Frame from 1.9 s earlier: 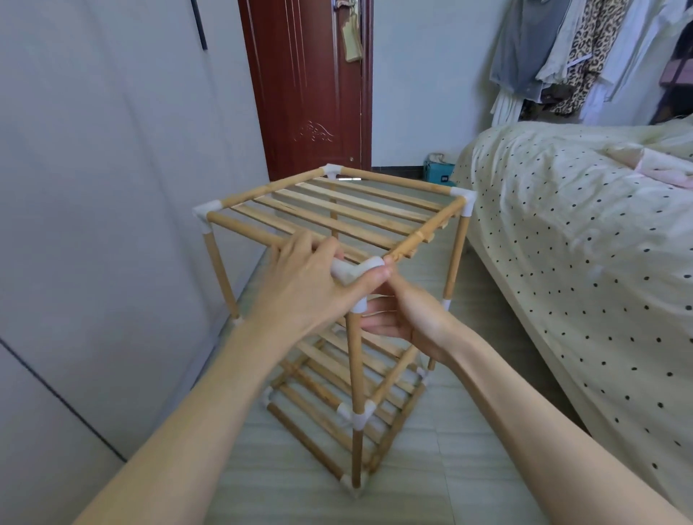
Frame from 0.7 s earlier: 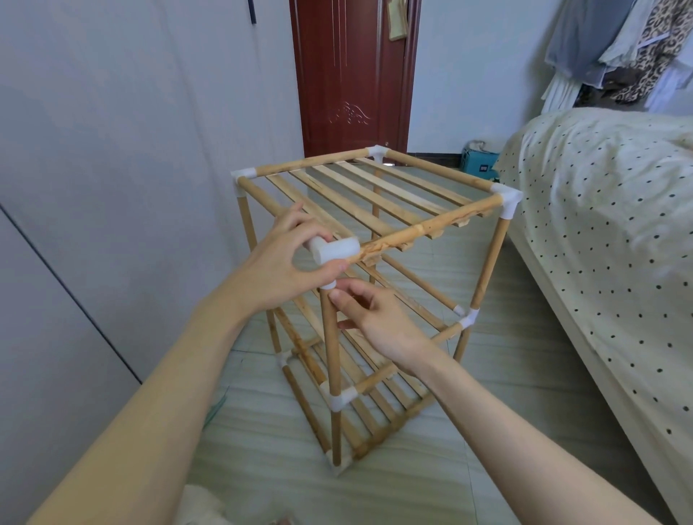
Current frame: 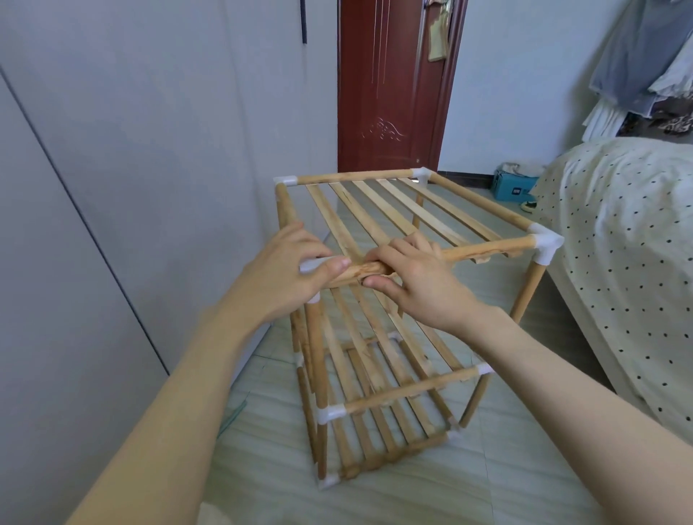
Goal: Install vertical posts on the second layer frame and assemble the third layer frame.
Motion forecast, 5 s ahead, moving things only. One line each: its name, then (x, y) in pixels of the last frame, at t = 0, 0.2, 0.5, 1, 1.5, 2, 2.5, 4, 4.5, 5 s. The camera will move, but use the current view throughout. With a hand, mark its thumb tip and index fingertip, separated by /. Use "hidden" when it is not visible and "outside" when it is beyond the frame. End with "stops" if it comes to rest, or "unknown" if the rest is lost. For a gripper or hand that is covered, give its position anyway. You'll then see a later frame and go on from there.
wooden slatted shelf rack: (390, 308) (383, 309) (384, 308) (388, 309) (392, 307) (392, 306) (397, 309) (388, 299) (378, 290) (388, 289)
left hand: (352, 255)/(342, 271) (332, 253)/(339, 267) (330, 253)/(338, 261) (339, 253)/(339, 268) (335, 255)/(338, 267) (330, 257)/(338, 253) (330, 254)/(338, 252) (266, 216)/(274, 210) (256, 229)/(273, 217) (264, 229)/(280, 216)
right hand: (361, 274)/(363, 258) (360, 273)/(362, 259) (364, 273)/(365, 264) (372, 269)/(371, 264) (369, 248)/(368, 242) (369, 258)/(370, 255) (369, 256)/(363, 250) (294, 201)/(301, 217) (292, 211)/(287, 203) (302, 214)/(299, 209)

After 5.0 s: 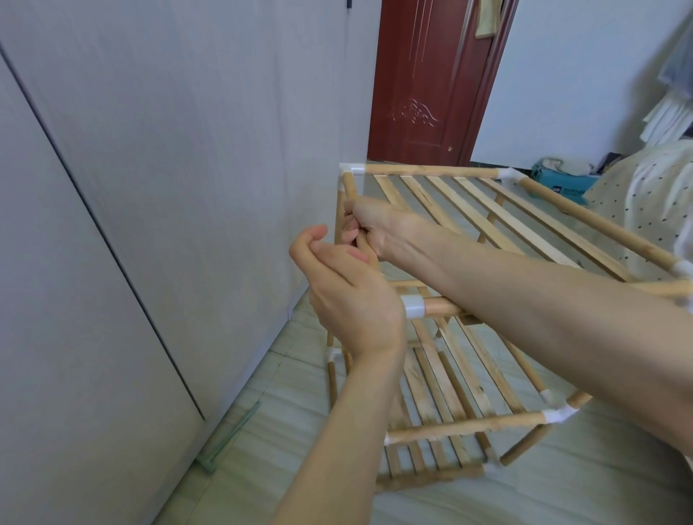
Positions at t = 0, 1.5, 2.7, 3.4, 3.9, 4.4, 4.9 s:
wooden slatted shelf rack: (455, 325) (493, 348) (504, 346) (491, 345) (465, 342) (461, 351) (442, 362)
left hand: (311, 245)/(332, 229) (391, 259)/(375, 238) (489, 258)/(508, 293) (480, 270)/(502, 286) (326, 234)/(334, 242) (316, 240)/(294, 215) (374, 261)/(373, 241)
right hand: (346, 216)/(344, 211) (442, 311)/(431, 294) outside outside outside (680, 315)/(651, 322) (625, 306)/(549, 346)

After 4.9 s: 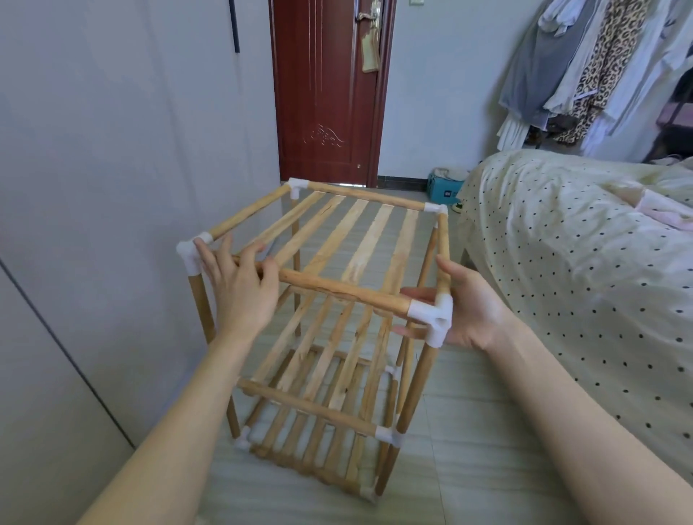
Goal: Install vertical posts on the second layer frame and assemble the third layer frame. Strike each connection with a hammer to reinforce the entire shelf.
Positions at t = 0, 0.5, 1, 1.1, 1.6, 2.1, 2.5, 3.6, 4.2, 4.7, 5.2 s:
wooden slatted shelf rack: (325, 325) (319, 321) (317, 318) (315, 316) (313, 318) (316, 320) (334, 323) (376, 299) stops
small teal hammer: (170, 452) (170, 452) (170, 452) (170, 452) (170, 452) (170, 452) (170, 452) (170, 452) (170, 452) (198, 463) (265, 405)
left hand: (263, 257)/(264, 244) (243, 253)/(248, 257) (351, 267)/(358, 277) (329, 271)/(340, 272) (286, 275)/(289, 251) (292, 278)/(296, 264) (324, 281)/(329, 277) (296, 288)/(291, 238) (182, 473)/(177, 435) (178, 503)/(181, 499) (246, 412)/(256, 404)
right hand: (429, 262)/(396, 299) (410, 248)/(362, 278) (399, 250)/(347, 279) (396, 251)/(343, 278) (395, 252)/(329, 279) (390, 255)/(335, 280) (428, 247)/(384, 280) (375, 296)/(379, 253) (319, 384)/(322, 354) (320, 381)/(320, 349) (299, 404)/(301, 383)

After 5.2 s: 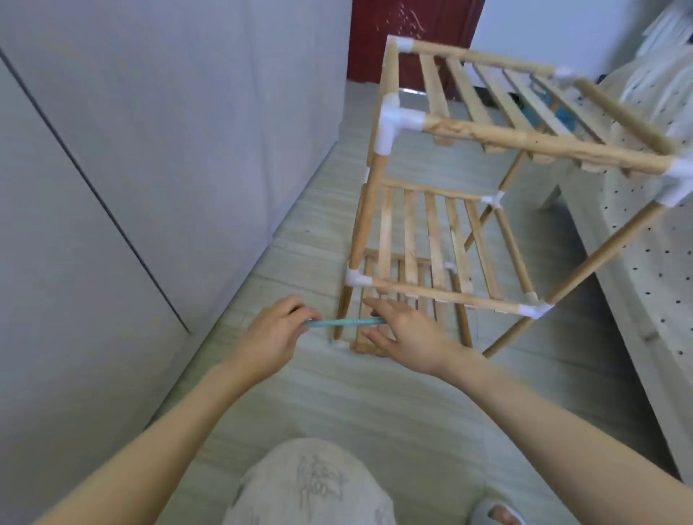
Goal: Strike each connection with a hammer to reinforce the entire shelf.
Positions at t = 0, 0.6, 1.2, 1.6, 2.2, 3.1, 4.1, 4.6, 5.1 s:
wooden slatted shelf rack: (460, 217) (440, 223) (441, 234) stops
small teal hammer: (336, 323) (502, 145) (570, 31) (524, 61) outside outside outside (516, 115) (468, 167)
left hand: (303, 322)/(314, 315) (397, 140)/(390, 131) (403, 219)/(408, 212) (390, 243)/(398, 242) (387, 245)/(395, 243) (387, 247)/(396, 245) stops
right hand: (364, 326)/(365, 303) (545, 196)/(516, 211) (581, 129)/(556, 163) (571, 118)/(549, 154) (678, 43)/(623, 104) (634, 88)/(603, 126) outside/(655, 103) (580, 148)/(560, 191) (553, 173)/(538, 183)

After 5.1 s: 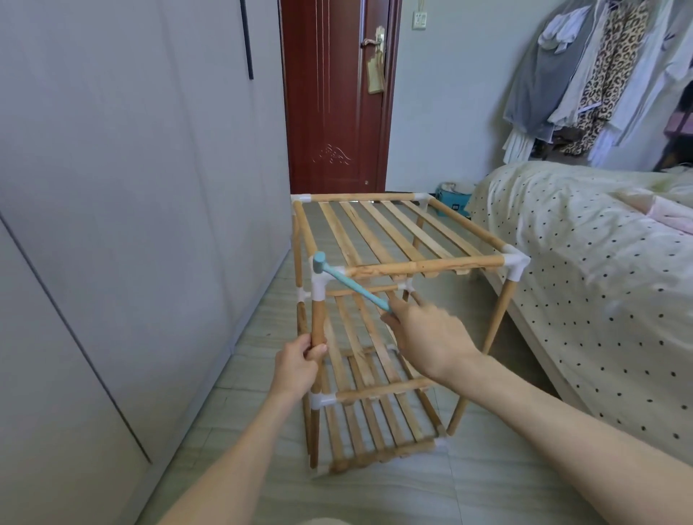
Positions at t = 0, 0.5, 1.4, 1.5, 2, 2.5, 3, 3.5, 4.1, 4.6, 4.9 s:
wooden slatted shelf rack: (384, 322) (383, 322) (382, 324) (382, 325) (381, 322) (380, 322) (381, 329) (382, 329) (389, 335) (393, 338) (394, 345)
small teal hammer: (350, 284) (374, 215) (593, 217) (550, 255) (674, 171) (599, 193) (538, 273) (535, 299) (556, 230) (455, 228) (456, 225)
left hand: (322, 344)/(329, 342) (322, 344)/(329, 341) (391, 295)/(398, 241) (384, 308)/(395, 249) (395, 303)/(393, 248) (393, 304)/(392, 251) (389, 307)/(394, 253) (392, 307)/(393, 253) (342, 264)/(368, 276) (379, 254)/(374, 259) (425, 329)/(421, 296)
right hand: (392, 283)/(393, 287) (403, 259)/(403, 264) (597, 270)/(579, 283) (571, 294)/(562, 313) (633, 243)/(612, 278) (618, 240)/(599, 282) (572, 293)/(568, 335) (584, 320)/(585, 361) (581, 271)/(553, 307) (480, 266)/(445, 280) (482, 257)/(450, 285)

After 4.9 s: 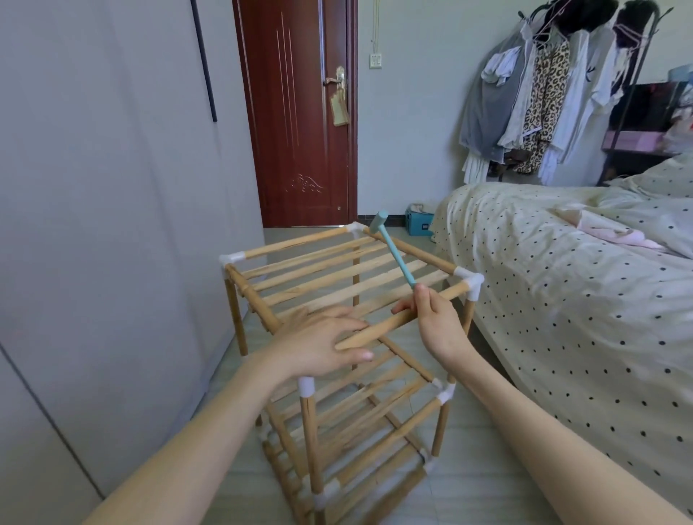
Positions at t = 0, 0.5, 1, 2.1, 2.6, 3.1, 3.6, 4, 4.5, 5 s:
wooden slatted shelf rack: (346, 368) (334, 354) (337, 355) (337, 356) (337, 358) (353, 360) (363, 360) (360, 357) (364, 363) (364, 365)
small teal hammer: (395, 252) (405, 252) (493, 263) (549, 241) (489, 270) (401, 253) (374, 254) (449, 266) (596, 208) (512, 307)
left hand: (372, 350)/(371, 319) (283, 325)/(293, 279) (312, 339)/(327, 281) (317, 334)/(330, 285) (378, 302)/(390, 292) (287, 282)/(293, 298) (326, 316)/(324, 297) (334, 327)/(353, 276) (328, 331)/(348, 282) (331, 334)/(350, 286)
right hand: (420, 279)/(395, 307) (432, 277)/(419, 309) (508, 300)/(510, 330) (535, 295)/(531, 322) (508, 304)/(503, 336) (424, 283)/(410, 284) (400, 277)/(394, 296) (477, 293)/(472, 324) (608, 275)/(592, 306) (544, 329)/(548, 362)

